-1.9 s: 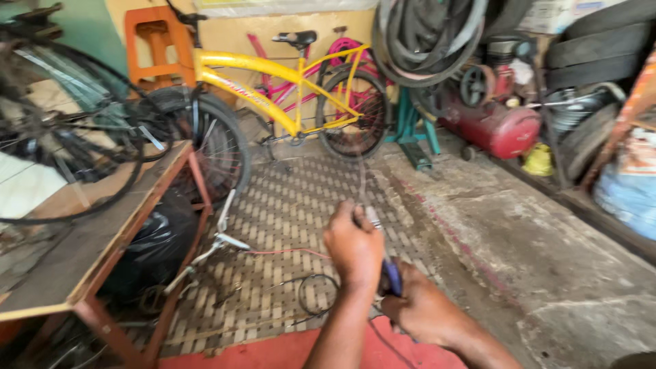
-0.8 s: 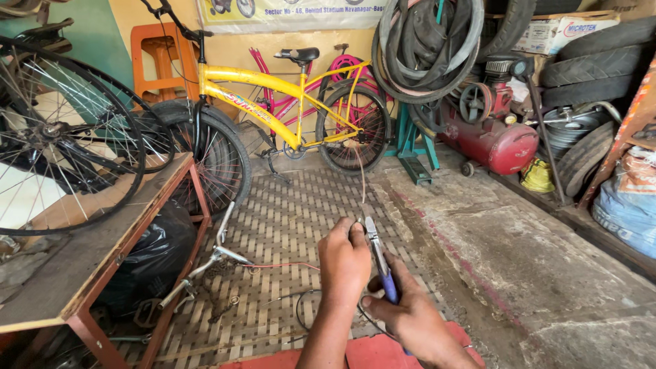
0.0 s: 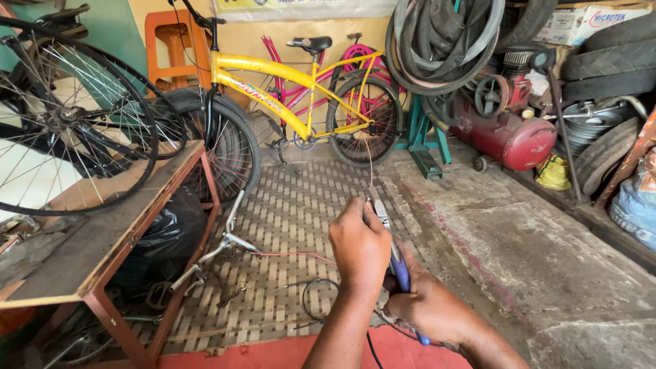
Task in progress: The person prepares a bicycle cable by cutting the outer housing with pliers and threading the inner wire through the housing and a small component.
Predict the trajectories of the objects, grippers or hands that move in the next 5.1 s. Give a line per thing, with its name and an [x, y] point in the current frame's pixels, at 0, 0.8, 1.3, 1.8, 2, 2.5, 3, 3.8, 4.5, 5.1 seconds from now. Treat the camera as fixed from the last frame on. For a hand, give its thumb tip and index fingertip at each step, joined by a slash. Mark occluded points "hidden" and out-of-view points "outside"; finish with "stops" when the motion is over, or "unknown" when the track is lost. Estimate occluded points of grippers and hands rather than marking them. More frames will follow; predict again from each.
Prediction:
blue-handled cutting pliers: [394, 254] [410, 249] [421, 260] [399, 247] [395, 249] stops
black bicycle cable with silver inner wire: [368, 206] [387, 223] [407, 226] [354, 215] [360, 217] [363, 219] [366, 215] stops
left hand: [367, 206]/[368, 213] [384, 220]/[388, 218] [411, 223]/[410, 224] [360, 211]/[361, 214] [368, 215]/[365, 219] [370, 216]/[366, 220] [371, 216]/[374, 216] stops
right hand: [392, 307]/[390, 235] [406, 266]/[406, 240] [407, 262]/[411, 250] [397, 285]/[391, 268] [388, 283]/[385, 265] [383, 284]/[383, 269] [389, 281]/[390, 270] [389, 279]/[388, 266] [390, 278]/[394, 268] [387, 279]/[389, 272]

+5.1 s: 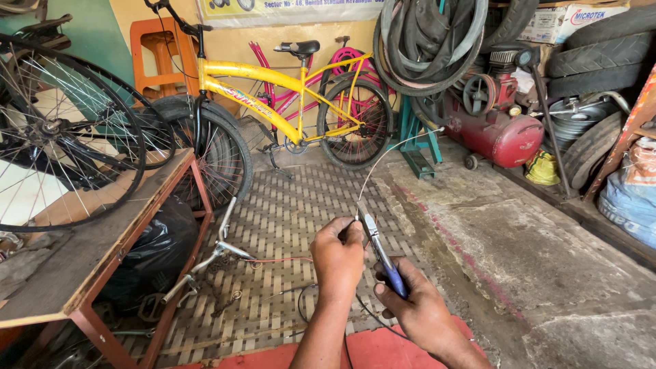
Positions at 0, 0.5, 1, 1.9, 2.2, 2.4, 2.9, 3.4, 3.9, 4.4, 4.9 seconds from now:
right hand: [376, 287]/[379, 279] [372, 286]/[388, 241] [377, 315]/[376, 239] [363, 303]/[371, 235] [369, 317]/[375, 240] [372, 315]/[377, 237] [368, 300]/[377, 228] [366, 299]/[381, 230] [383, 318]/[378, 237] [366, 303]/[379, 227] [371, 311]/[380, 232]

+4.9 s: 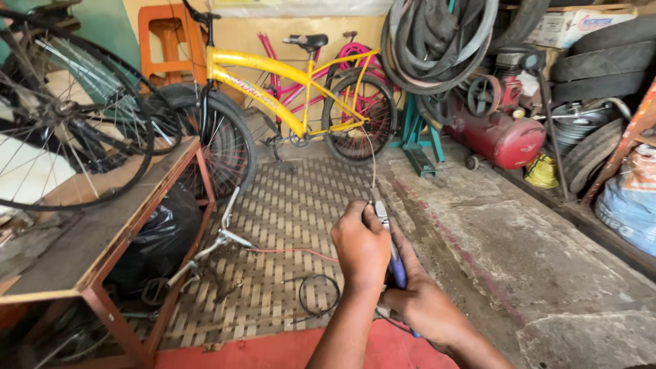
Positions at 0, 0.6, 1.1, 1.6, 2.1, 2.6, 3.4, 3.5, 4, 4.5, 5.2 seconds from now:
blue-handled cutting pliers: [392, 248] [395, 247] [396, 244] [390, 239] [388, 242] [390, 242] [388, 251] [388, 253] [395, 246] [404, 241] [404, 244]
right hand: [382, 297]/[392, 222] [379, 298]/[396, 223] [382, 299]/[396, 221] [382, 280]/[385, 255] [380, 279]/[379, 266] [383, 277]/[380, 263] [383, 303]/[390, 229] [383, 303]/[390, 231] [392, 304]/[397, 232] [398, 276]/[397, 259] [395, 278]/[398, 265]

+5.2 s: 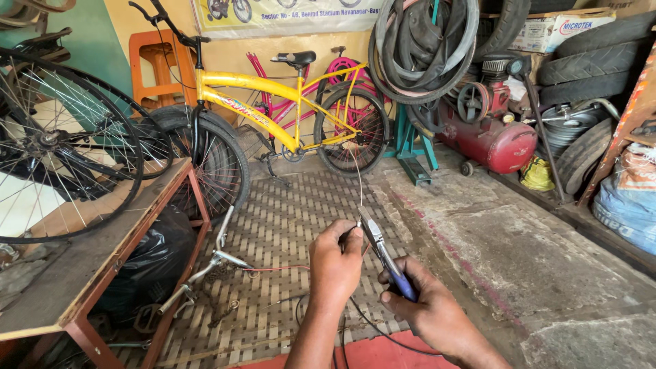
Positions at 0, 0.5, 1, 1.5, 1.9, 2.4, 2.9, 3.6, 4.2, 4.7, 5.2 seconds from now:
blue-handled cutting pliers: [390, 263] [387, 262] [385, 263] [386, 275] [399, 267] [429, 256] [465, 244] [481, 235] [500, 249] [534, 248] [540, 243]
black bicycle cable with silver inner wire: [357, 229] [352, 229] [361, 229] [357, 233] [366, 237] [391, 240] [426, 264] [427, 269] [436, 266] [446, 271] [485, 309]
left hand: [358, 229]/[357, 230] [353, 228]/[361, 232] [361, 230]/[363, 232] [355, 234]/[357, 242] [368, 240]/[369, 244] [393, 247]/[394, 244] [420, 270]/[418, 278] [415, 280]/[407, 285] [417, 276]/[405, 280] [424, 288]/[416, 292] [455, 326]/[445, 334]
right hand: [382, 299]/[385, 285] [379, 298]/[382, 284] [366, 306]/[383, 238] [386, 334]/[384, 248] [384, 309]/[393, 254] [411, 264]/[410, 256] [438, 253]/[441, 243] [447, 249]/[461, 247] [462, 247]/[479, 245] [497, 243]/[514, 240] [507, 240]/[521, 238]

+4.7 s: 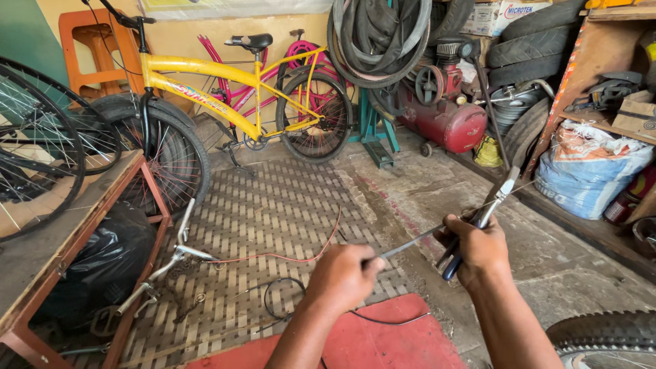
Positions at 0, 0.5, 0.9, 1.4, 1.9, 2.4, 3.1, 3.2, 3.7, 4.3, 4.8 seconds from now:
blue-handled cutting pliers: [482, 218] [487, 214] [494, 214] [516, 225] [517, 214] [554, 219] [479, 225] [457, 226] [413, 232] [376, 245] [365, 246]
black bicycle cable with silver inner wire: [404, 247] [440, 279] [455, 294] [425, 256] [453, 289] [444, 253] [421, 244] [411, 247] [349, 227] [330, 217] [332, 216]
left hand: [382, 264]/[375, 269] [412, 297]/[403, 306] [417, 322]/[410, 325] [390, 303]/[385, 304] [405, 333]/[391, 332] [391, 294]/[386, 294] [398, 264]/[394, 251] [406, 259]/[402, 251] [353, 232]/[359, 230] [333, 217]/[340, 219] [335, 215]/[343, 217]
right hand: [450, 217]/[465, 213] [459, 213]/[471, 211] [472, 212]/[478, 212] [487, 215]/[491, 218] [492, 208]/[502, 209] [526, 210]/[540, 210] [450, 217]/[459, 218] [426, 220]/[437, 221] [402, 235]/[396, 226] [368, 277]/[365, 262] [361, 278]/[366, 269]

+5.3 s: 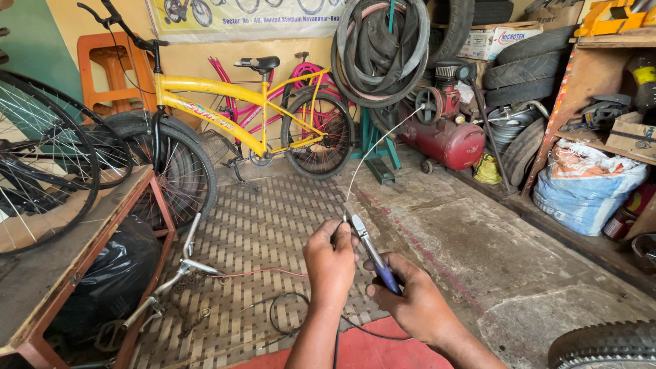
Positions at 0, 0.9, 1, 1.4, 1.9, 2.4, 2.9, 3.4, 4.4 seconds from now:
blue-handled cutting pliers: [373, 254] [374, 259] [374, 260] [363, 256] [363, 256] [361, 248] [363, 253] [368, 236] [369, 240]
black bicycle cable with silver inner wire: [343, 224] [344, 225] [347, 225] [341, 221] [332, 218] [338, 216] [334, 219] [335, 208] [340, 206]
left hand: [347, 225]/[354, 228] [344, 230]/[348, 233] [345, 227]/[349, 231] [340, 223]/[345, 227] [332, 220]/[335, 227] [335, 218]/[341, 223] [333, 219]/[337, 226] [335, 211]/[337, 216] [341, 208]/[345, 210]
right hand: [370, 291]/[376, 279] [383, 315]/[376, 242] [369, 310]/[373, 237] [352, 298]/[364, 226] [366, 314]/[361, 232] [346, 293]/[360, 221] [362, 313]/[361, 229] [365, 279]/[372, 227] [367, 271]/[363, 260]

